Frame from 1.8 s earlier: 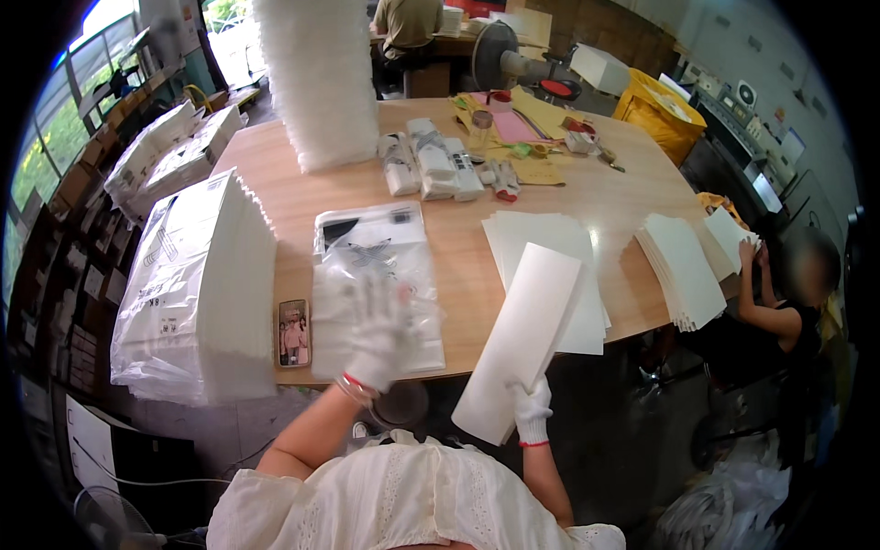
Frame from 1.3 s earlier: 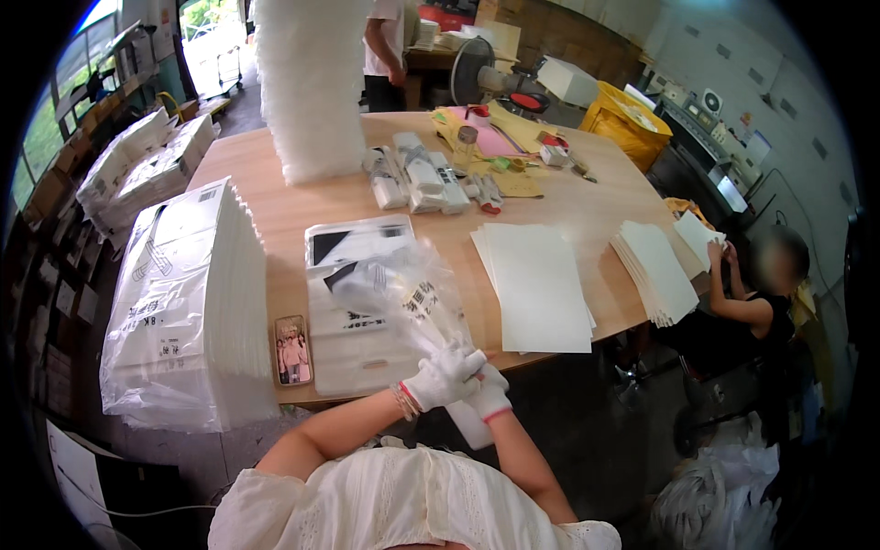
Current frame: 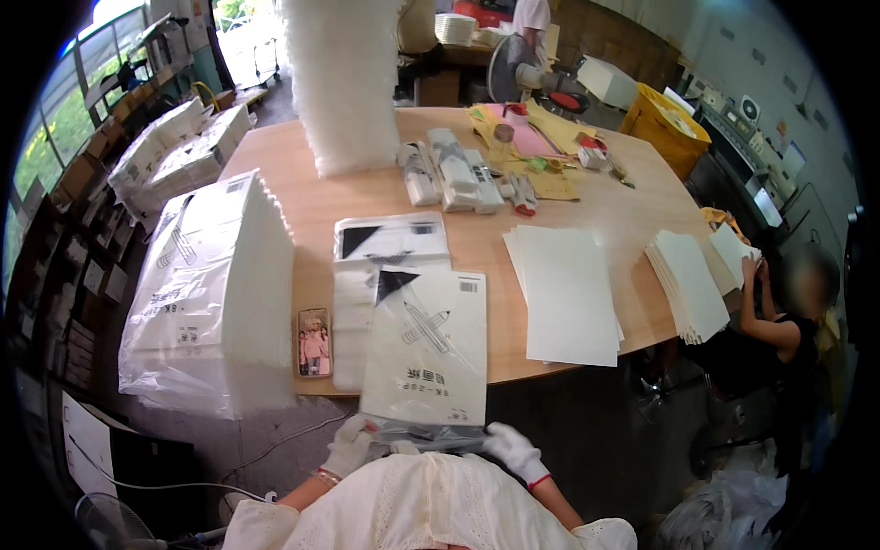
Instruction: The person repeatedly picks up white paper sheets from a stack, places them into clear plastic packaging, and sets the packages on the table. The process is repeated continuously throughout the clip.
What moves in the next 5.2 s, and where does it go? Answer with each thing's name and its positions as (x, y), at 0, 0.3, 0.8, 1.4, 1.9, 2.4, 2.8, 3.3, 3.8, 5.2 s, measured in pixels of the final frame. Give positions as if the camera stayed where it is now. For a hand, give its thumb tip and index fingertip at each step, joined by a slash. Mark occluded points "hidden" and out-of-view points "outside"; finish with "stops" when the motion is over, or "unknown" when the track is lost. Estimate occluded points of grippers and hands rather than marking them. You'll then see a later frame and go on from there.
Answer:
white paper sheets: (428, 346) (365, 309) (189, 268) stops
clear printed plastic bag: (428, 352) (365, 317) (186, 277) stops
white paper sheets: (568, 293) (568, 293) (568, 293) (568, 293) (568, 293) (568, 293) (568, 293) (568, 293) (568, 293) (510, 360)
clear printed plastic bag: (378, 268) (378, 268) (378, 268) (378, 268) (378, 268) (378, 268) (393, 293) (369, 295) (363, 290) (407, 299)
left hand: (364, 430)/(370, 427) (328, 421)/(318, 417) (168, 405)/(166, 398) (357, 398)/(363, 396) (369, 391)/(376, 387) (371, 391)/(378, 389) (401, 359)/(394, 353) (400, 350)/(398, 354) (406, 294)/(409, 281) (475, 405)/(481, 379)
right hand: (494, 437)/(491, 425) (422, 375)/(411, 360) (273, 392)/(270, 382) (557, 344)/(558, 332) (542, 345)/(538, 334) (541, 348)/(538, 342) (528, 364)/(534, 354) (422, 379)/(418, 382) (396, 334)/(396, 322) (494, 387)/(494, 380)

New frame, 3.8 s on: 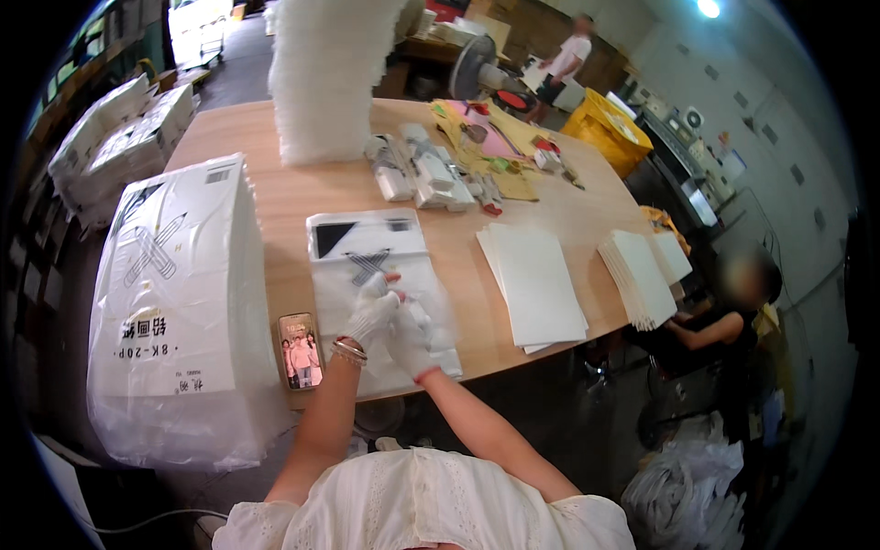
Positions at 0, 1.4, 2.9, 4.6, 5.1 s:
white paper sheets: (536, 283) (492, 351) (419, 365) (151, 288) (151, 288)
clear printed plastic bag: (382, 296) (406, 299) (411, 323) (148, 300) (148, 300)
left hand: (398, 294)/(398, 280) (479, 397)/(480, 372) (361, 380)/(352, 367) (366, 392)/(361, 383) (372, 369)/(366, 365)
right hand: (384, 335)/(383, 322) (482, 378)/(478, 371) (472, 377)/(488, 353) (420, 395)/(413, 394) (510, 430)/(506, 428)

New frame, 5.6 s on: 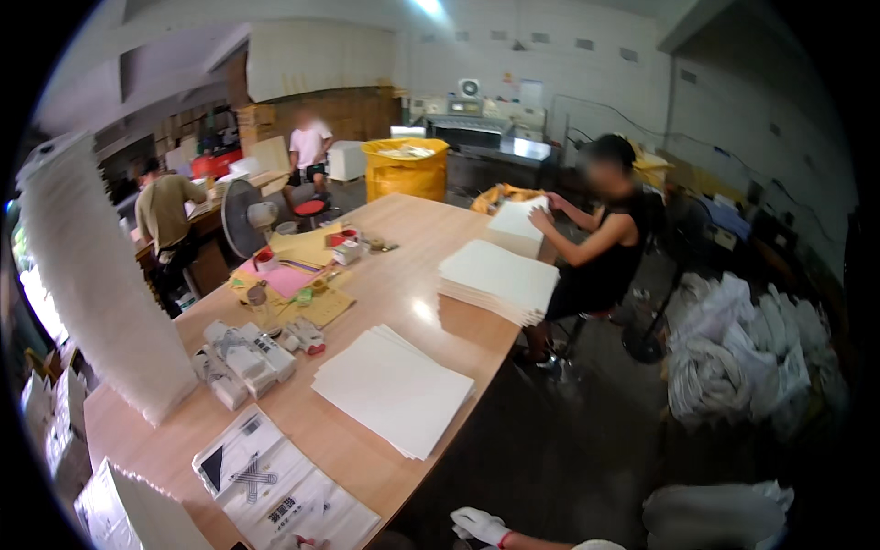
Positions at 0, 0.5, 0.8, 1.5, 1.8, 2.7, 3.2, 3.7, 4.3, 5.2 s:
white paper sheets: (395, 389) (395, 389) (395, 389) (387, 389) (386, 435) (344, 508) (344, 513) (342, 528) (288, 510) hidden
clear printed plastic bag: (278, 492) (280, 492) (269, 496) (273, 503) (273, 503) (271, 503) (295, 488) (347, 530) (294, 516) hidden
left hand: (308, 533)/(302, 528) (301, 522)/(297, 515) (269, 495)/(267, 486) (340, 541)/(332, 531) (396, 487)/(405, 480) (280, 495)/(275, 482) (306, 522)/(299, 518) outside outside outside
right hand: (455, 517)/(452, 519) (306, 516)/(306, 511) (310, 508)/(304, 496) (422, 447)/(413, 419) (418, 483)/(414, 480) (410, 523)/(398, 512) (342, 465)/(357, 457) (438, 546)/(419, 525) (374, 537)/(369, 528) (397, 537)/(398, 535)

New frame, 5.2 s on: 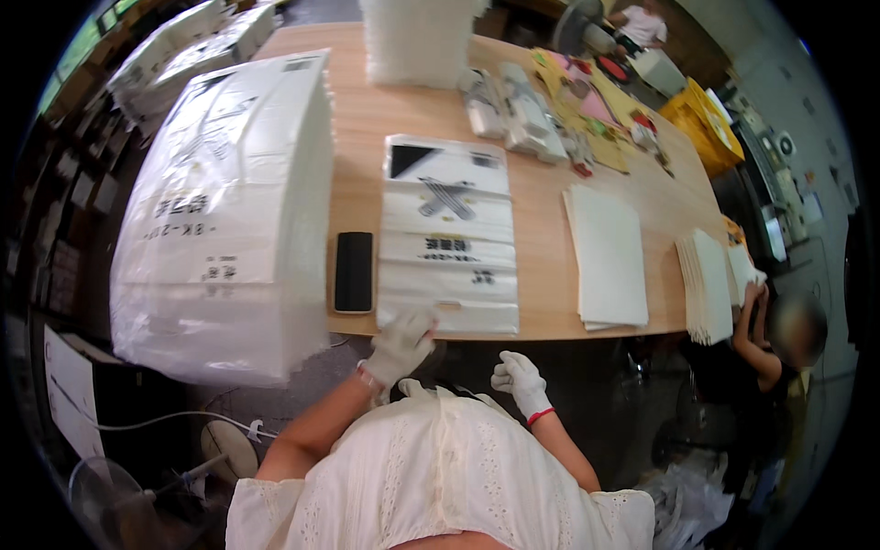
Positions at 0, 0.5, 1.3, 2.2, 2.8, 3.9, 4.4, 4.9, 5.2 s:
white paper sheets: (609, 256) (609, 256) (609, 256) (571, 298) (548, 327) (468, 318) (479, 302) (475, 269) (225, 138)
clear printed plastic bag: (447, 234) (460, 230) (472, 228) (463, 232) (463, 232) (486, 241) (486, 309) (479, 280) (220, 161)
left hand: (428, 336)/(428, 324) (451, 288)/(440, 289) (464, 233)/(467, 202) (528, 319)/(532, 320) (496, 299)/(502, 269) (418, 275)/(420, 269) (414, 391)/(416, 380) (435, 387)/(435, 385) (117, 346)/(123, 335)
right hand: (506, 358)/(500, 356) (474, 323)/(466, 320) (511, 304)/(513, 288) (556, 343)/(553, 338) (540, 360)/(544, 349) (530, 303)/(542, 276) (526, 388)/(528, 363) (499, 355)/(489, 342) (331, 312)/(309, 311)

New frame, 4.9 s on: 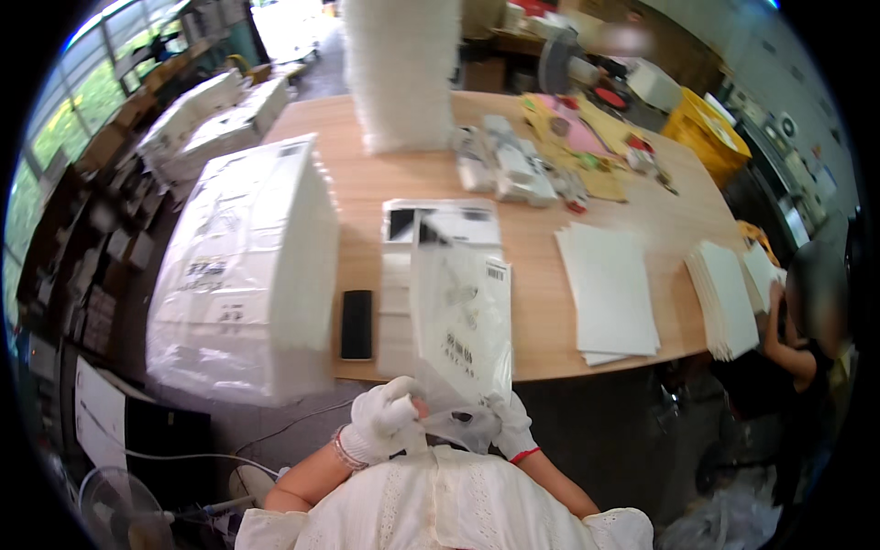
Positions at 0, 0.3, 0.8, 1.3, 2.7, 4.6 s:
white paper sheets: (463, 316) (229, 216) (231, 230) stops
clear printed plastic bag: (463, 326) (225, 235) stops
clear printed plastic bag: (401, 282) (401, 282) (401, 282) (401, 282) (401, 282) (447, 289)
left hand: (409, 419)/(407, 416) (150, 364)/(156, 357) (341, 393)/(347, 388) (438, 354)/(435, 348) (437, 344)/(438, 341) (430, 277)/(434, 278)
right hand: (493, 396)/(485, 384) (319, 352)/(304, 353) (435, 395)/(429, 393) (559, 451)/(553, 446) unknown

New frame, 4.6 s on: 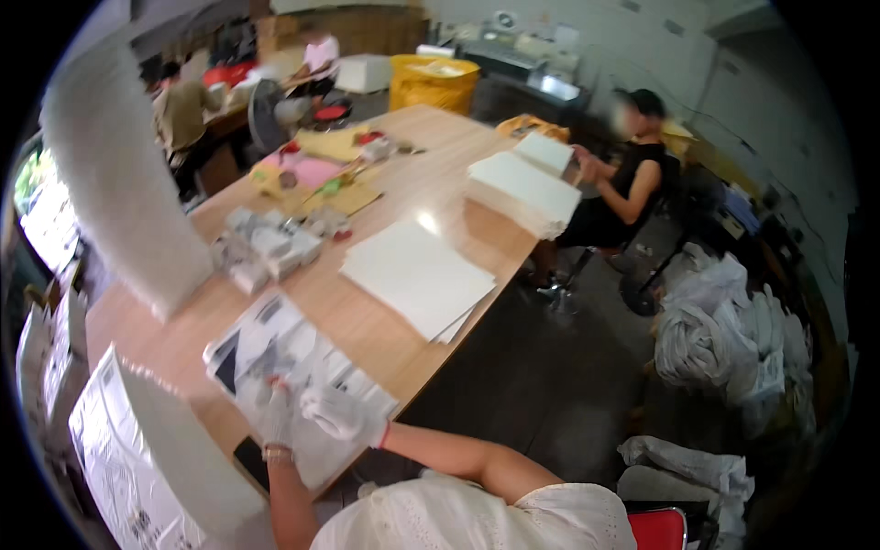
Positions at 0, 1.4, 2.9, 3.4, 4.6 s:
white paper sheets: (418, 278) (421, 359) (359, 391) (357, 401) (368, 392)
clear printed plastic bag: (296, 382) (302, 375) (329, 346) (318, 347) (371, 396)
left hand: (277, 384)/(281, 382) (415, 411)/(395, 394) (303, 386)/(298, 377) (295, 405)/(287, 403) (388, 475)/(385, 468)
right hand: (318, 409)/(307, 395) (457, 357)/(444, 360) (390, 349)/(391, 336) (381, 351)/(381, 339) (449, 419)/(443, 418)

